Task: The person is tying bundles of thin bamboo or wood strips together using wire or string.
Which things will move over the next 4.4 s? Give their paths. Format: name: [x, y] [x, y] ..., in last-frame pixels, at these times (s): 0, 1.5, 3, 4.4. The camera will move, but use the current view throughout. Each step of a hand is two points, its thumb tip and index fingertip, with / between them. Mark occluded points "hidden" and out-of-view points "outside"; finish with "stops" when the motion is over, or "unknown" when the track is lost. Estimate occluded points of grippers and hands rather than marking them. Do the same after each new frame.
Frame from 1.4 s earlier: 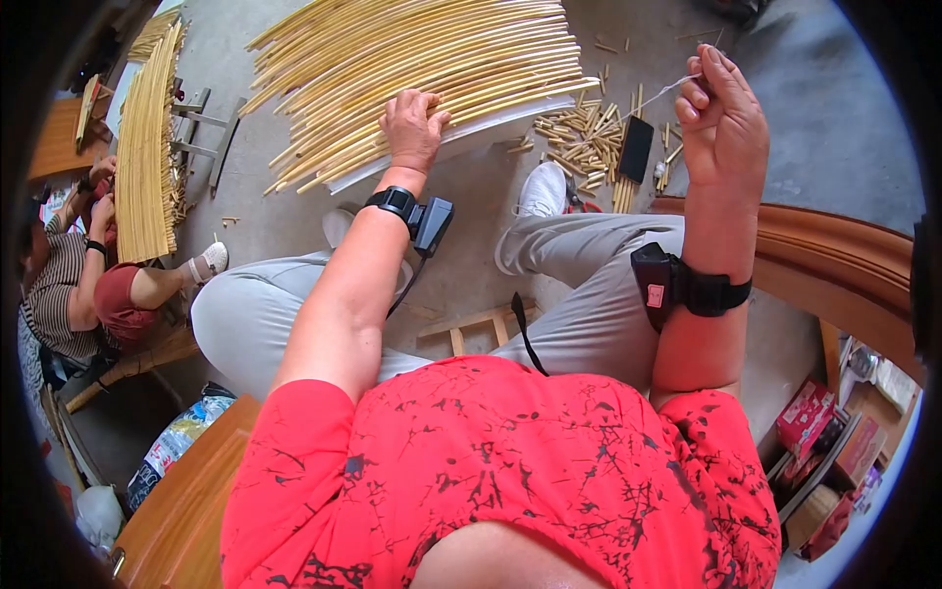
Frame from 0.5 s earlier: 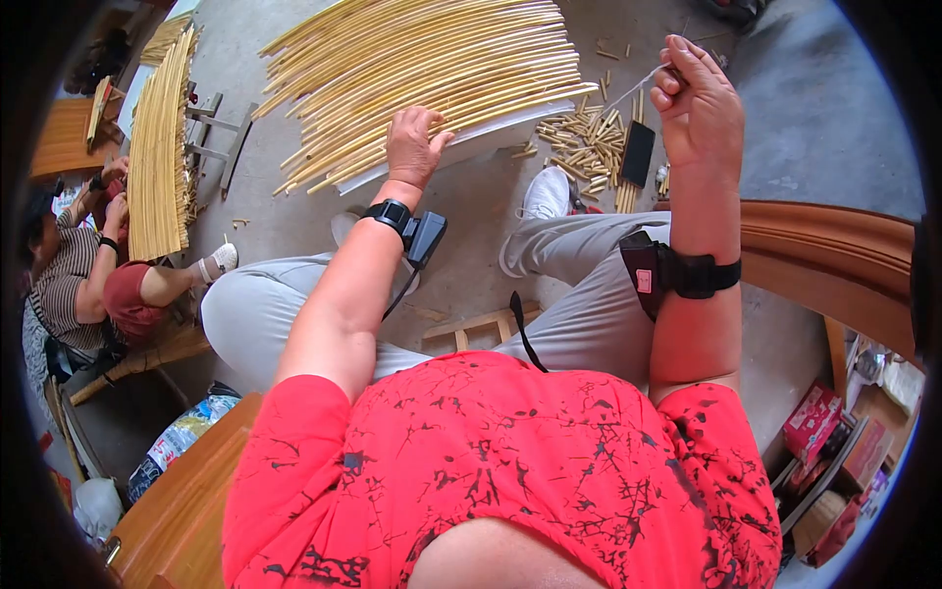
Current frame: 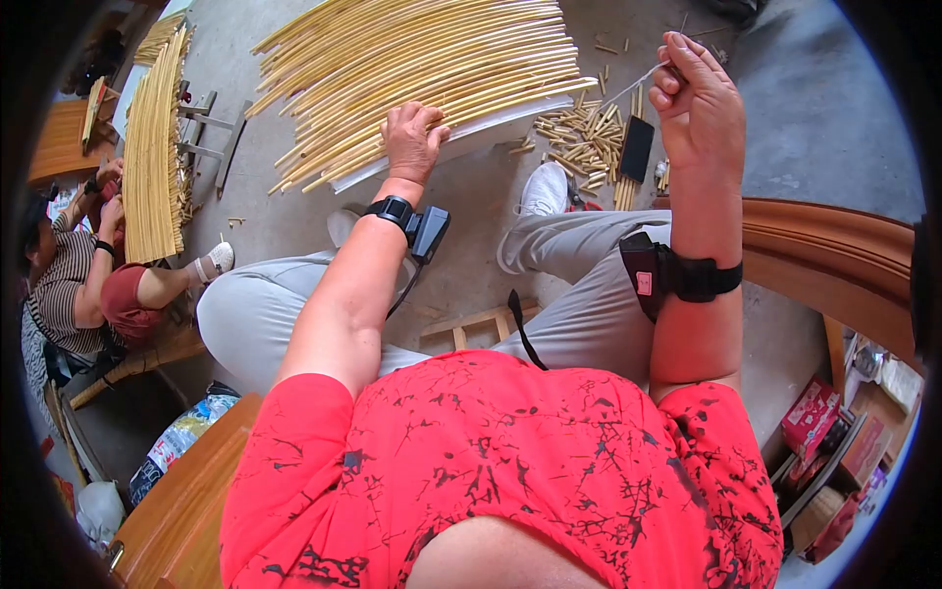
white string with needle: hidden [589, 94] [456, 139] [391, 168]
left hand: [449, 127]/[442, 114] [353, 164]/[350, 151] [371, 166]/[362, 142] [377, 157]/[371, 156]

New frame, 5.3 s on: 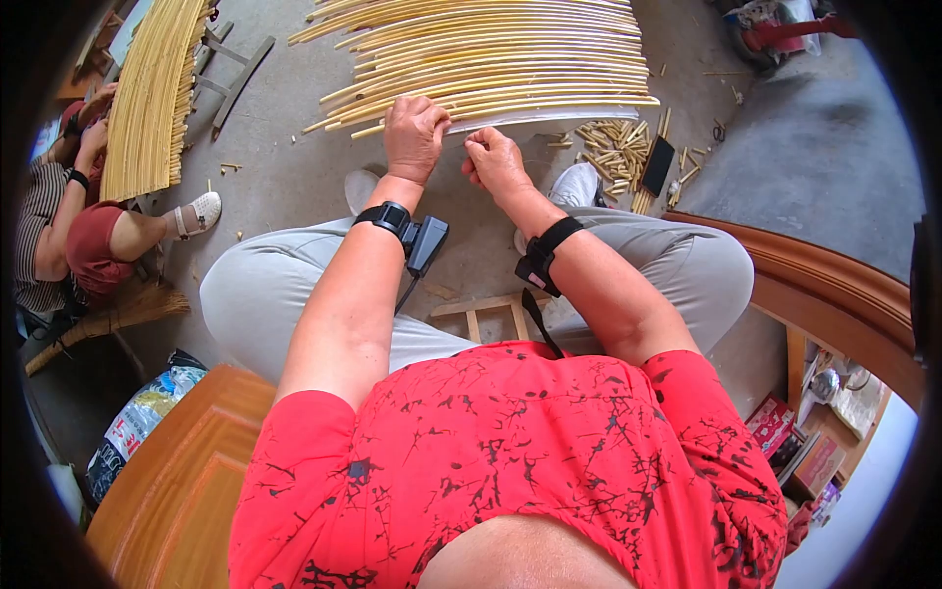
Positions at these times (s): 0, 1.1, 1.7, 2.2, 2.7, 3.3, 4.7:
white string with needle: [461, 134] [462, 135] [462, 135] [462, 132] [462, 130] [460, 127] [453, 116]
right hand: [467, 138]/[465, 143] [465, 135]/[465, 140] [467, 134]/[465, 140] [466, 132]/[466, 137] [465, 131]/[465, 136] [465, 123]/[466, 132] [460, 102]/[468, 99]

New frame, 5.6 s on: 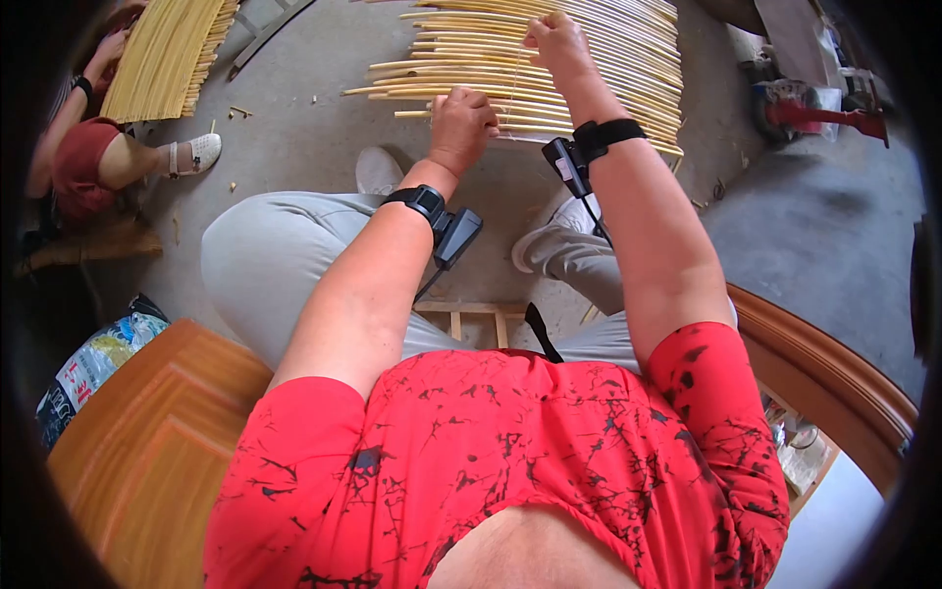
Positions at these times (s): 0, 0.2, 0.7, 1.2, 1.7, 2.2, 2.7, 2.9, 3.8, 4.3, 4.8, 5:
white string with needle: [512, 81] [526, 80] [783, 162] [533, 136] [519, 132] [514, 131] [514, 130] [513, 128] [513, 126] [510, 126] stops
right hand: [529, 22]/[528, 32] [567, 5]/[562, 17] unknown

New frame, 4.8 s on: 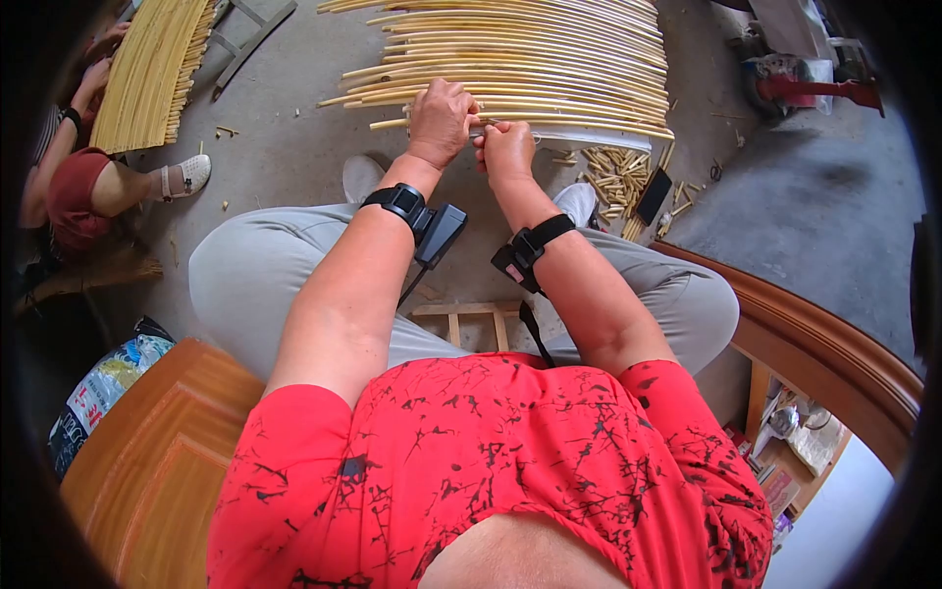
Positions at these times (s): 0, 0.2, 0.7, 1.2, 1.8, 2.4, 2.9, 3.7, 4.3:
white string with needle: [483, 125] [482, 124] [485, 117] [480, 111] [479, 111] [493, 94] [702, 68] [751, 88] [763, 119]
right hand: [486, 121]/[490, 124] [487, 121]/[487, 123] [497, 119]/[495, 122] [487, 104]/[492, 102] [483, 98]/[495, 92] outside/[529, 3] [804, 33]/[799, 33] unknown

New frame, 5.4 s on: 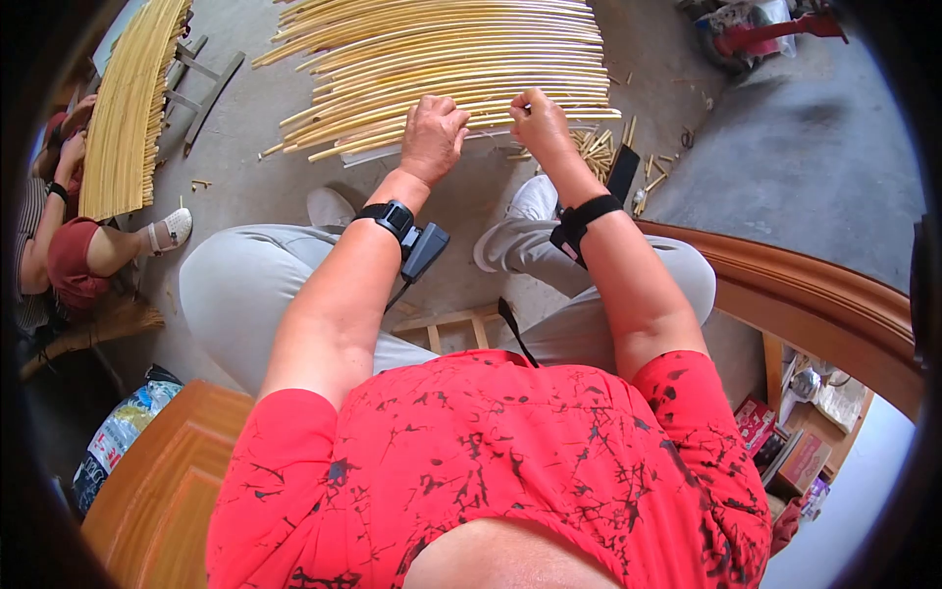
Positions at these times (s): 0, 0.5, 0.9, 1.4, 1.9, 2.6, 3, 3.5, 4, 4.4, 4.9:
white string with needle: [514, 110] [485, 107] [484, 105] [505, 105] [488, 115] [439, 128] [420, 130] [416, 134] [417, 135] [419, 133] [420, 128]
left hand: [466, 129]/[468, 112] [462, 126]/[467, 109] [461, 122]/[466, 110] [459, 120]/[465, 111] [456, 121]/[464, 105] [396, 127]/[393, 119] stops
right hand: [507, 105]/[511, 102] [489, 90]/[496, 90] [489, 86]/[497, 86] [497, 98]/[505, 101] [485, 110]/[496, 105] [453, 116]/[455, 118] [429, 125]/[433, 130] [418, 132]/[423, 137] stops

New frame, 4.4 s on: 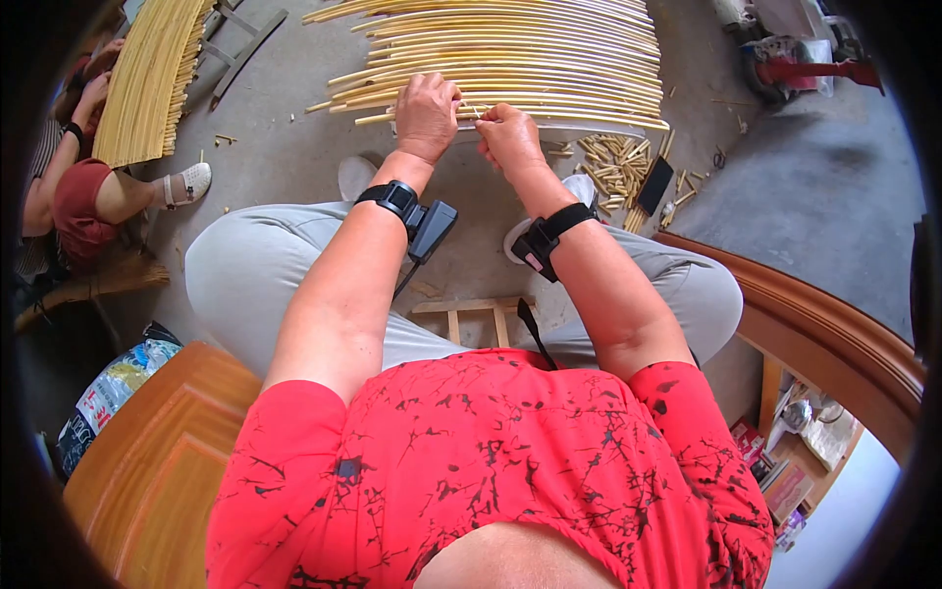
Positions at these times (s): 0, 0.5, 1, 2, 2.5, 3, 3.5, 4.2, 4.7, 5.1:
white string with needle: [475, 113] [476, 109] [481, 107] [477, 111] [475, 112] [478, 130] [468, 114] outside [747, 102] [765, 122]
right hand: [476, 118]/[479, 121] [476, 113]/[480, 117] [481, 109]/[482, 114] [482, 114]/[484, 118] [481, 105]/[488, 108] [482, 91]/[487, 88] [465, 90]/[476, 85] outside unknown

